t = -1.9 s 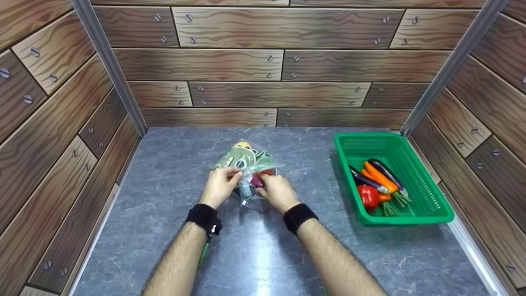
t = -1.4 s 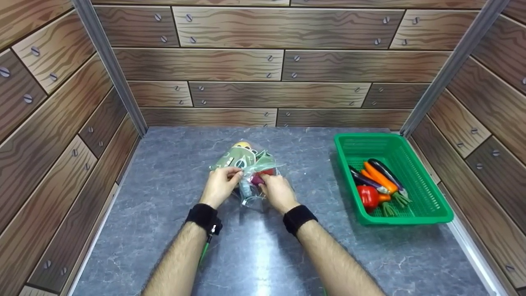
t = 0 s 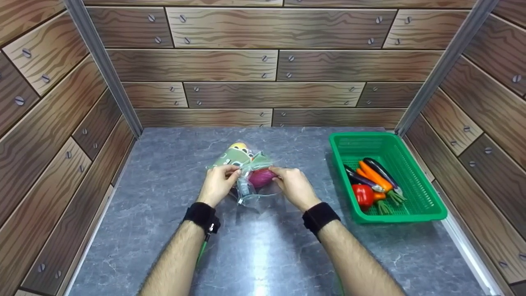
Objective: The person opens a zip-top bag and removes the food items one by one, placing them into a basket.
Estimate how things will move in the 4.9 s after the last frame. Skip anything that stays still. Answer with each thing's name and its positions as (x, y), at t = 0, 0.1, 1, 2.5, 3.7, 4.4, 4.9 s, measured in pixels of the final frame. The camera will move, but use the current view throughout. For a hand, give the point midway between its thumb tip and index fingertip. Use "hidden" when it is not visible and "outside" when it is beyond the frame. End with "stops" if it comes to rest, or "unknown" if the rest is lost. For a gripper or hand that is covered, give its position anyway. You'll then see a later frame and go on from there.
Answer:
long purple sweet potato: (261, 177) (263, 177) (268, 176) (286, 169) (316, 149) (349, 140) (364, 144)
right hand: (278, 177) (279, 177) (290, 173) (316, 161) (351, 146) (379, 142) (392, 147)

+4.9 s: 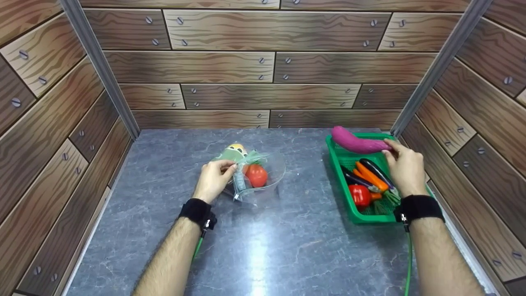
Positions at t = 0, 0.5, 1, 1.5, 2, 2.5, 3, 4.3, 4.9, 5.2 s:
long purple sweet potato: (359, 144) (363, 155) (363, 163) (363, 168) (363, 169) (369, 168) stops
right hand: (388, 147) (390, 156) (389, 163) (389, 170) (386, 165) (369, 156) (347, 152) (292, 162) (276, 171) (271, 175)

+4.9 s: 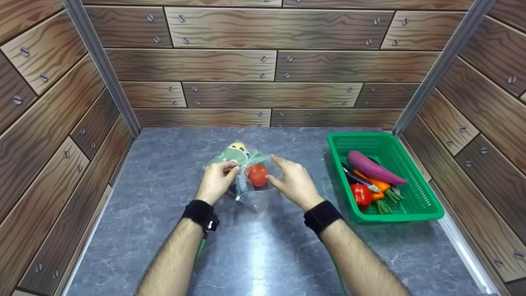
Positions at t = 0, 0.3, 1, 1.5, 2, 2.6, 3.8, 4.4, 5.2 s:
red tomato: (257, 175) (257, 175) (258, 175) (258, 175) (257, 176) (255, 177) (264, 187) (267, 180) (288, 165)
right hand: (277, 170) (272, 174) (269, 177) (268, 179) (269, 182) (263, 184) (271, 190) (274, 184) (294, 171)

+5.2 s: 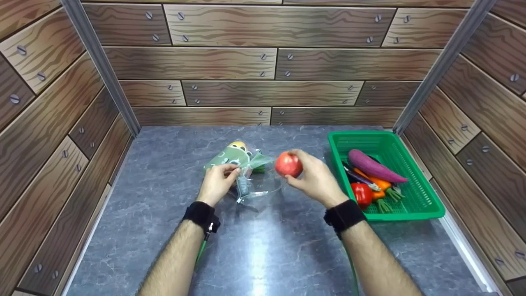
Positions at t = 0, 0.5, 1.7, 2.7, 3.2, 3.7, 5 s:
red tomato: (288, 164) (318, 164) (395, 183) (401, 200) stops
right hand: (295, 170) (323, 167) (395, 183) (413, 191) (388, 176) (355, 169) (293, 176)

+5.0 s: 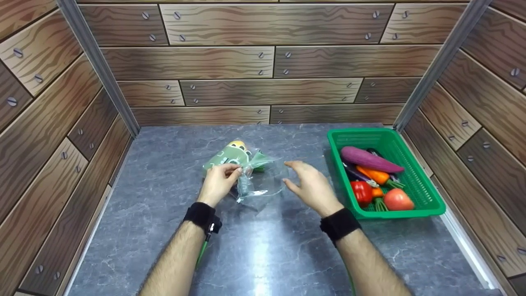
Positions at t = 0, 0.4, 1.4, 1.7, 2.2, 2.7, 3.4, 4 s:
clear zip-top bag with green cartoon print: (248, 170) (253, 171) (267, 185) stops
left hand: (251, 172) (263, 174) (275, 180) (272, 179) stops
right hand: (292, 175) (286, 187) (293, 194) (287, 192) (282, 193) (282, 197) (286, 196) (297, 197)

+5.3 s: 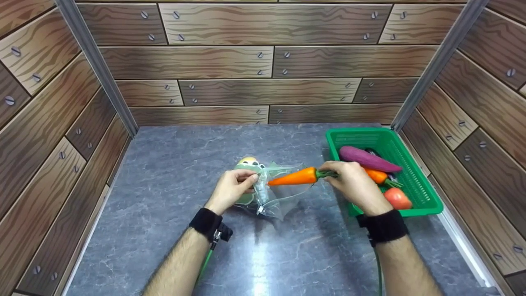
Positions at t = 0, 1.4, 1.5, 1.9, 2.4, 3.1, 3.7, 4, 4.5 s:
orange carrot with green top: (299, 177) (348, 148) (353, 145) (358, 142) (358, 151) (355, 163) (348, 162) stops
right hand: (327, 178) (377, 158) (380, 156) (382, 156) (381, 162) (376, 168) (367, 157) (356, 154) (334, 161)

